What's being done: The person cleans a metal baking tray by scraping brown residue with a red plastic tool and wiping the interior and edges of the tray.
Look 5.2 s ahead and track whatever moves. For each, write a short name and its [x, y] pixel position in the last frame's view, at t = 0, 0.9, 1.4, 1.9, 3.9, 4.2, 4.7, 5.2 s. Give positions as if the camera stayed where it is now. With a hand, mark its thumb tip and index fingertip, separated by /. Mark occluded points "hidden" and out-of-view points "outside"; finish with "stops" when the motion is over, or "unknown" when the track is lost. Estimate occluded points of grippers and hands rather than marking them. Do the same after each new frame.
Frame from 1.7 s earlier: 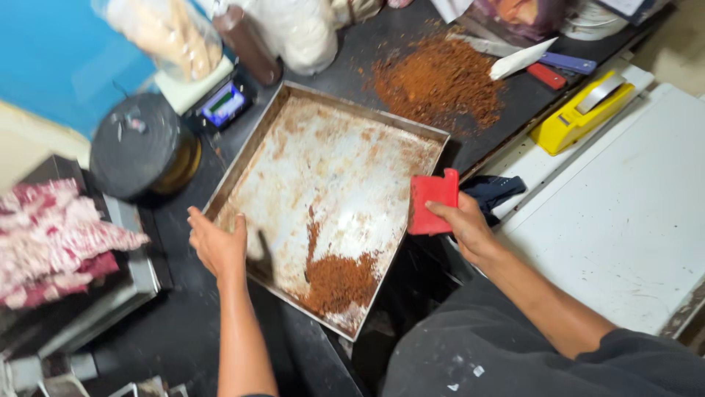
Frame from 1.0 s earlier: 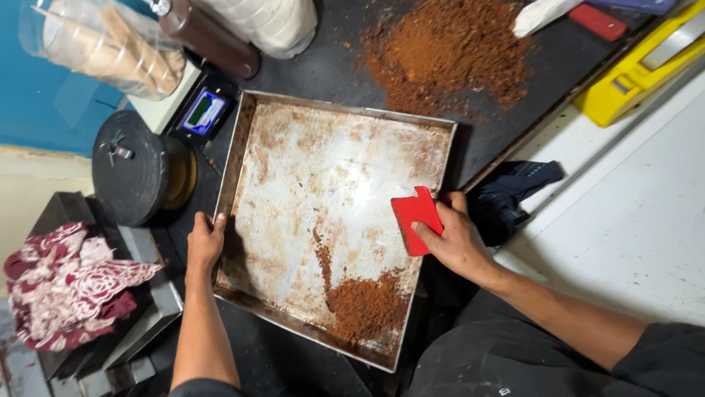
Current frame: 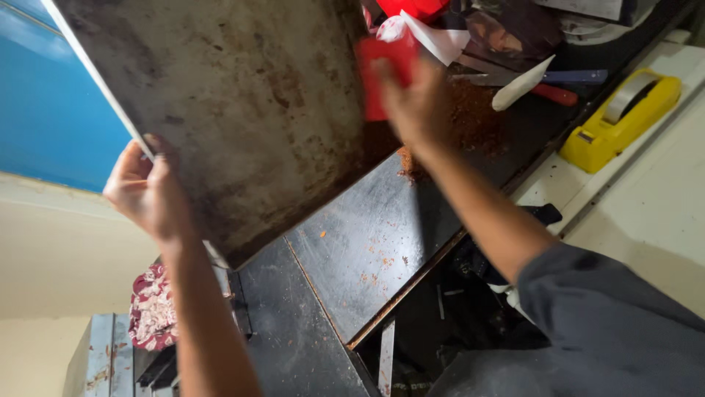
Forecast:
square metal baking tray: [231, 99] [231, 123] [251, 267] [328, 288] hidden [356, 284] [355, 292] [350, 287]
red plastic scraper: [386, 75] [348, 141] [383, 156] [351, 204] [366, 242] [367, 332] [374, 253] [357, 237]
left hand: [156, 129]/[172, 145] [224, 212]/[207, 202] [222, 359]/[230, 351] [301, 376]/[302, 374] unknown
right hand: [372, 68]/[378, 73] [349, 147]/[358, 147] [372, 167]/[380, 166] [356, 207]/[348, 202] [371, 245]/[375, 235] [378, 326]/[376, 317] [378, 259]/[385, 249] [360, 248]/[369, 241]

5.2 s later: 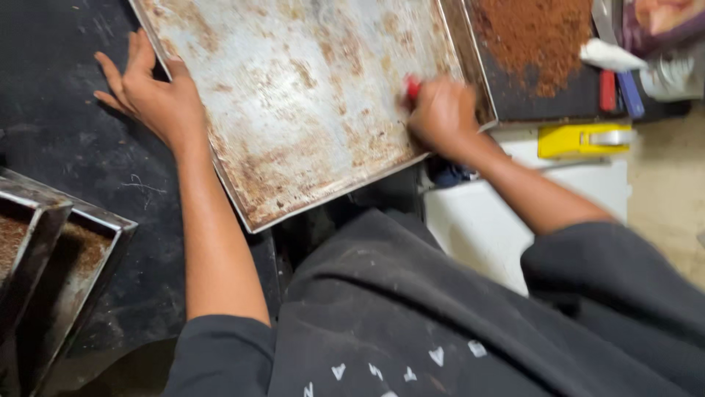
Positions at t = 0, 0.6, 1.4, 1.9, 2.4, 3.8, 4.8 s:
square metal baking tray: [314, 88] [305, 78] [300, 36] [301, 31] [296, 34] [306, 54] [301, 63]
red plastic scraper: [413, 88] [361, 20] outside outside [197, 41] outside outside
left hand: [171, 54]/[149, 30] [167, 65]/[146, 40] [162, 55]/[130, 30] [161, 51]/[123, 26] [164, 59]/[127, 37] [169, 57]/[135, 37] [149, 50]/[119, 38]
right hand: [399, 99]/[412, 109] [351, 23]/[379, 27] outside outside [199, 56]/[187, 32] outside outside

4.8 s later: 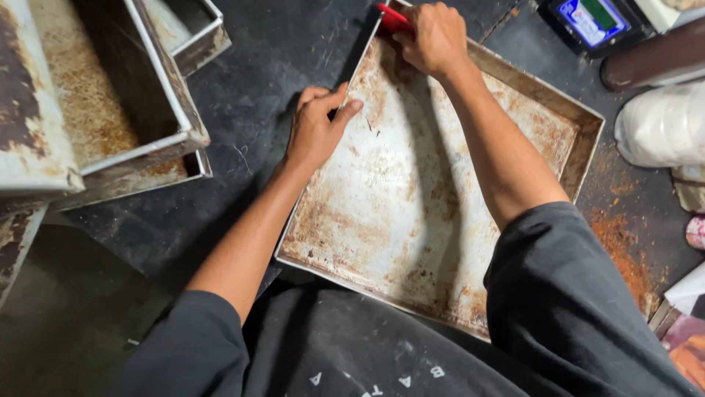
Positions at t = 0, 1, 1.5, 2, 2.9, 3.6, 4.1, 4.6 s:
square metal baking tray: [432, 182] hidden hidden hidden [428, 168] [445, 168] [455, 175] [449, 188]
red plastic scraper: [394, 20] [319, 237] [443, 254] [512, 240] [491, 120] [433, 63] [389, 20] [391, 247]
right hand: [398, 39]/[405, 28] [325, 247]/[325, 236] [433, 260]/[441, 264] [476, 241]/[481, 249] [493, 132]/[492, 137] unknown

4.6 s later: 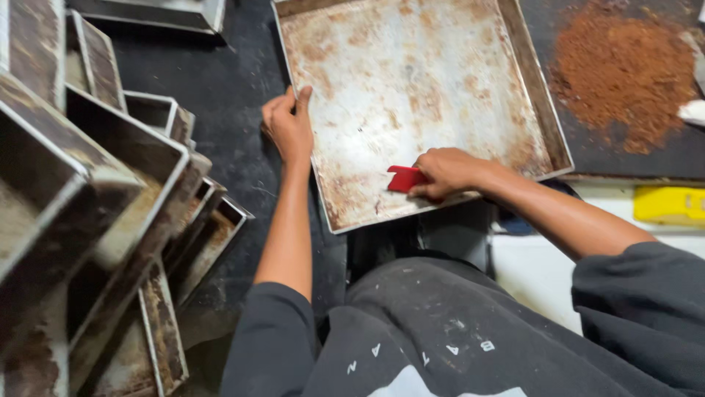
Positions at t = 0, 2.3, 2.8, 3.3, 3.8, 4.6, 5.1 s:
square metal baking tray: [413, 105] hidden hidden hidden [454, 64] outside outside
red plastic scraper: [405, 179] [496, 196] [477, 134] [475, 130] [632, 168] outside outside
right hand: [412, 189]/[430, 178] [492, 185]/[491, 186] [473, 135]/[477, 136] [472, 130]/[475, 127] [639, 164]/[640, 160] outside outside

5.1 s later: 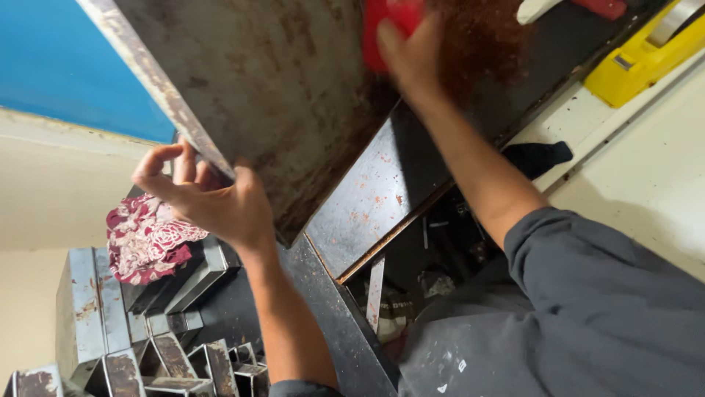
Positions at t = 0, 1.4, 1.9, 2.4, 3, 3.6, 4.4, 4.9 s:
square metal baking tray: [264, 88] [213, 278] [210, 341] [149, 364] [156, 358] [187, 350] [108, 324] [243, 261]
red plastic scraper: [389, 28] [341, 184] [344, 195] [303, 186] [325, 178] [280, 172] [287, 146] [338, 111]
left hand: [225, 149]/[176, 154] [161, 357]/[158, 368] outside outside [123, 396]/outside outside [113, 364]/[58, 373] [240, 355]/[222, 340]
right hand: [372, 44]/[376, 39] [363, 182]/[358, 178] [360, 190]/[357, 187] [318, 177]/[320, 176] [341, 180]/[340, 175] [300, 168]/[296, 164] [291, 155]/[292, 142] [337, 115]/[338, 97]

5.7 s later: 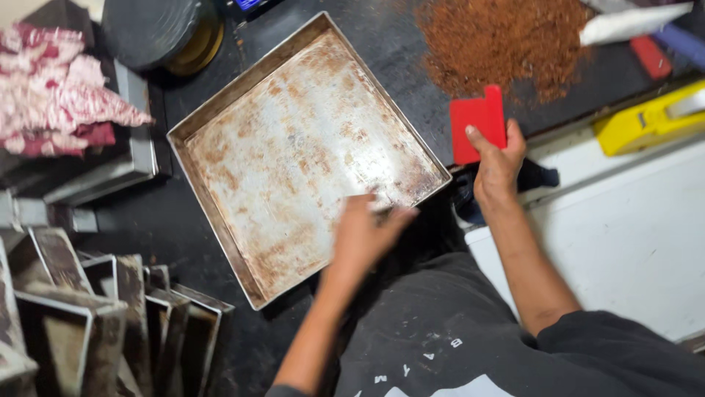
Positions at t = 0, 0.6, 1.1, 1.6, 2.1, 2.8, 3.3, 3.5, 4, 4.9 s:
square metal baking tray: [308, 160] [319, 148] [296, 152] [294, 151] [263, 139] [253, 132] [251, 126] [248, 126] [229, 155] [239, 183]
red plastic scraper: [477, 126] [412, 185] [383, 178] [379, 171] [374, 160] hidden hidden hidden hidden [409, 94]
left hand: [407, 217]/[373, 193] [357, 215]/[357, 220] [405, 213]/[382, 204] [381, 207]/[372, 224] [317, 212]/[308, 239] [337, 201]/[324, 229] [347, 199]/[333, 222] [352, 196]/[338, 220] [354, 193]/[348, 209] [386, 179]/[380, 193]
right hand: [472, 128]/[487, 119] [406, 180]/[399, 171] [392, 179]/[378, 172] [398, 195]/[393, 192] [347, 191]/[334, 177] [321, 78]/[310, 75] [326, 61]/[317, 61] [300, 7]/[294, 4] [360, 172]/[352, 166] [407, 59]/[406, 56]

